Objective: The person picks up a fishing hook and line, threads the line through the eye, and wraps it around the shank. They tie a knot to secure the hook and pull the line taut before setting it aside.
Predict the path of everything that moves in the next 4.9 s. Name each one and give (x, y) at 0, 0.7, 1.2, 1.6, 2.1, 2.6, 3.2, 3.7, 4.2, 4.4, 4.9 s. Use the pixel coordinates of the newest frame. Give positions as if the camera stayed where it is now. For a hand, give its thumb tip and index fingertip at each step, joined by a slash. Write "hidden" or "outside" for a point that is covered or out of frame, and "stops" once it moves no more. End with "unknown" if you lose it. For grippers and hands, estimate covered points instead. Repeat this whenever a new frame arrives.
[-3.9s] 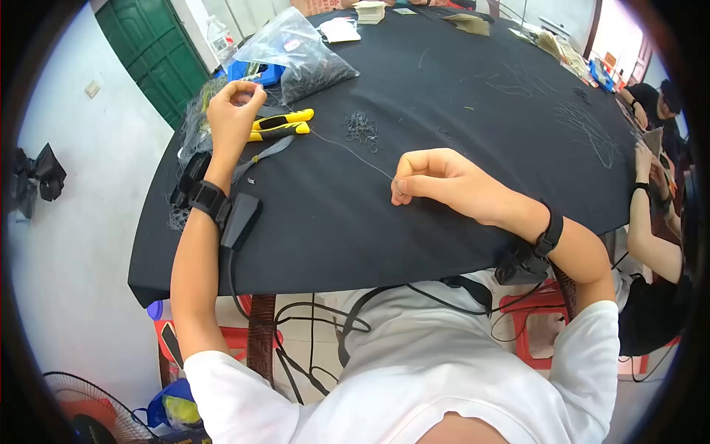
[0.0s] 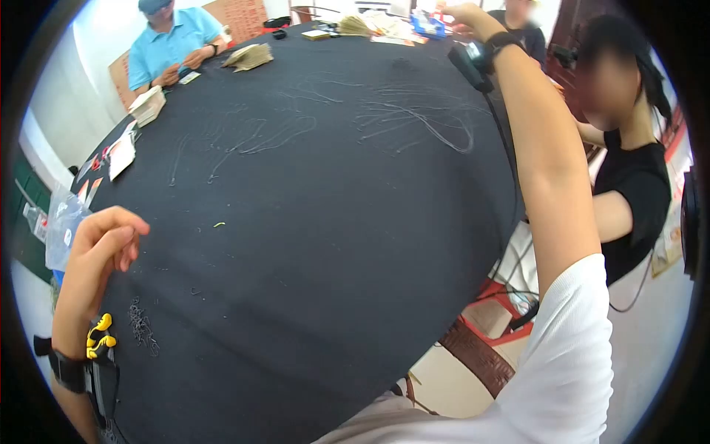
left hand: (128, 229)/(140, 238) (130, 226)/(130, 217) (121, 181)/(106, 155) (112, 190)/(88, 169) (113, 205)/(87, 187) (126, 204)/(116, 216) (133, 205)/(125, 212) (139, 211)/(132, 219) (143, 211)/(135, 218) (144, 211)/(134, 215) (156, 271)/(148, 234)
right hand: (444, 16)/(445, 16) (402, 7)/outside (207, 71)/(216, 34) (148, 173)/(153, 138) (133, 183)/(137, 152) (147, 170)/(165, 157) (172, 164)/(185, 153) (173, 159)/(185, 133) (175, 151)/(189, 117) (175, 145)/(189, 110) (299, 87)/(308, 83)

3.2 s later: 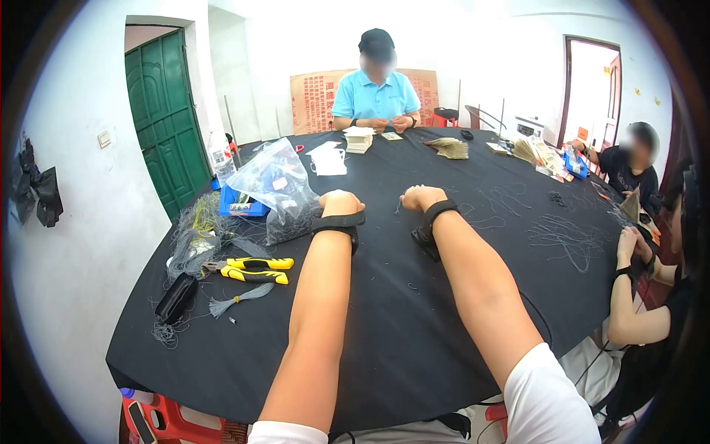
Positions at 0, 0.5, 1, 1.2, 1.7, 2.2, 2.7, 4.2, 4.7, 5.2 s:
thin grey fishing line with hook: hidden hidden hidden hidden hidden hidden (548, 253) (362, 289) (362, 288) (348, 280)
left hand: (362, 206)/(345, 206) (367, 214)/(350, 214) (369, 215)/(351, 216) (368, 216)/(349, 213) (398, 257)/(391, 233) (378, 374)/(408, 339) (368, 327)/(380, 328) (347, 306)/(360, 288) (345, 295)/(360, 283) (338, 283)/(347, 279)
right hand: (404, 199)/(410, 197) (405, 196)/(415, 184) (409, 192)/(423, 175) (412, 188)/(426, 171) (506, 196)/(508, 194) (554, 254)/(550, 244) (552, 261)/(551, 257) (361, 271)/(355, 269) (363, 270)/(357, 267) (356, 277)/(352, 274)

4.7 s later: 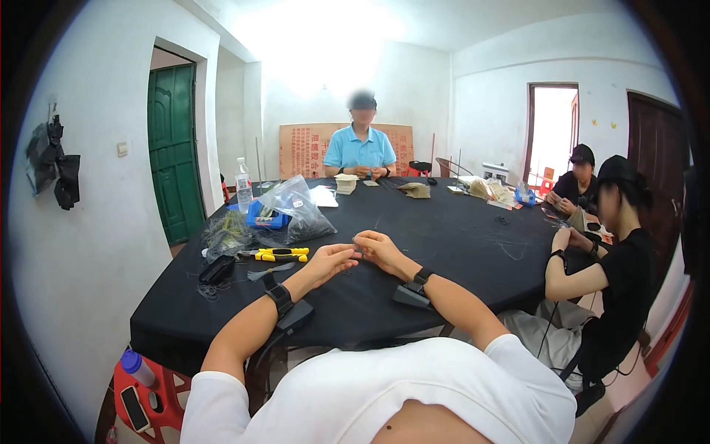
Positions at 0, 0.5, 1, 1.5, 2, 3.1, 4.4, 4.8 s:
thin grey fishing line with hook: (358, 250) (351, 245) (348, 244) (351, 243) (339, 224) (365, 249) stops
left hand: (350, 250)/(357, 248) (346, 245)/(349, 246) (342, 247)/(344, 249) (344, 251)/(348, 256) (322, 225)/(324, 241) (359, 250)/(361, 255) stops
right hand: (359, 239)/(355, 240) (355, 242)/(353, 242) (353, 246)/(350, 241) (364, 231)/(363, 234) (382, 209)/(380, 213) (374, 248)/(373, 250) stops

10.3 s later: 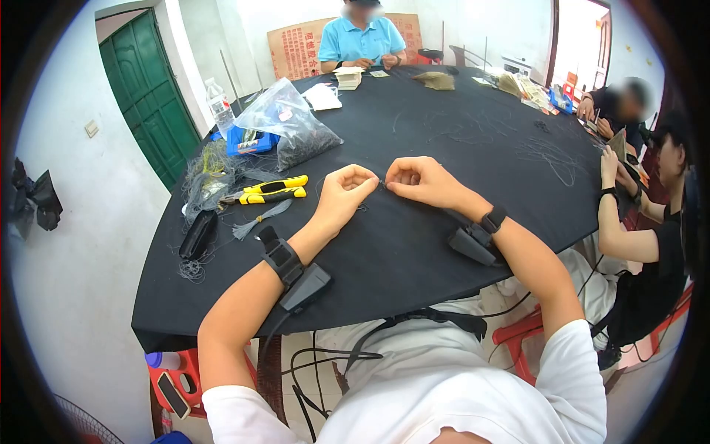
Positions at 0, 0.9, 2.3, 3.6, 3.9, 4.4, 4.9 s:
thin grey fishing line with hook: (382, 182) (384, 182) (384, 181) (385, 185) (385, 184) (392, 174) (414, 200)
left hand: (376, 181)/(376, 181) (380, 182)/(380, 181) (380, 180)/(383, 182) (381, 184)/(380, 185) (380, 184)/(378, 184) (387, 182)/(386, 175) (405, 202)/(404, 198)
right hand: (393, 186)/(392, 185) (392, 184)/(392, 185) (393, 184)/(393, 184) (394, 187)/(393, 185) (394, 186)/(393, 185) (388, 180)/(373, 202) (389, 165)/(374, 172)

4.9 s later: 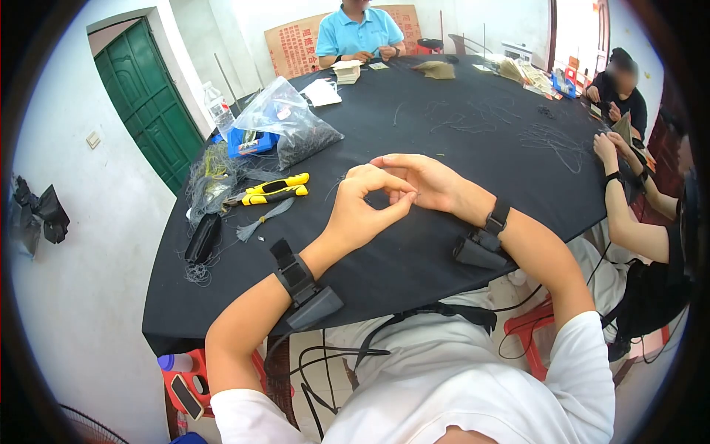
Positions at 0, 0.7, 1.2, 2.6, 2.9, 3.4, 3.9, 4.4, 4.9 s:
thin grey fishing line with hook: (415, 194) (407, 161) (388, 175) (387, 174) (387, 176) (386, 177) (375, 178) stops
left hand: (404, 197)/(404, 192) (397, 187)/(397, 186) (377, 170)/(377, 171) (379, 173)/(377, 171) (379, 173)/(377, 171) (379, 168)/(379, 169) (367, 165)/(369, 167) (373, 168)/(372, 168) (372, 169)/(372, 170)
right hand: (388, 159)/(373, 167) (456, 106)/(447, 107) (405, 146)/(402, 154) (400, 174)/(401, 178) (396, 169)/(397, 175) (393, 166)/(393, 172) (386, 192)/(387, 196) (388, 175)/(384, 169) (389, 176)/(390, 176)

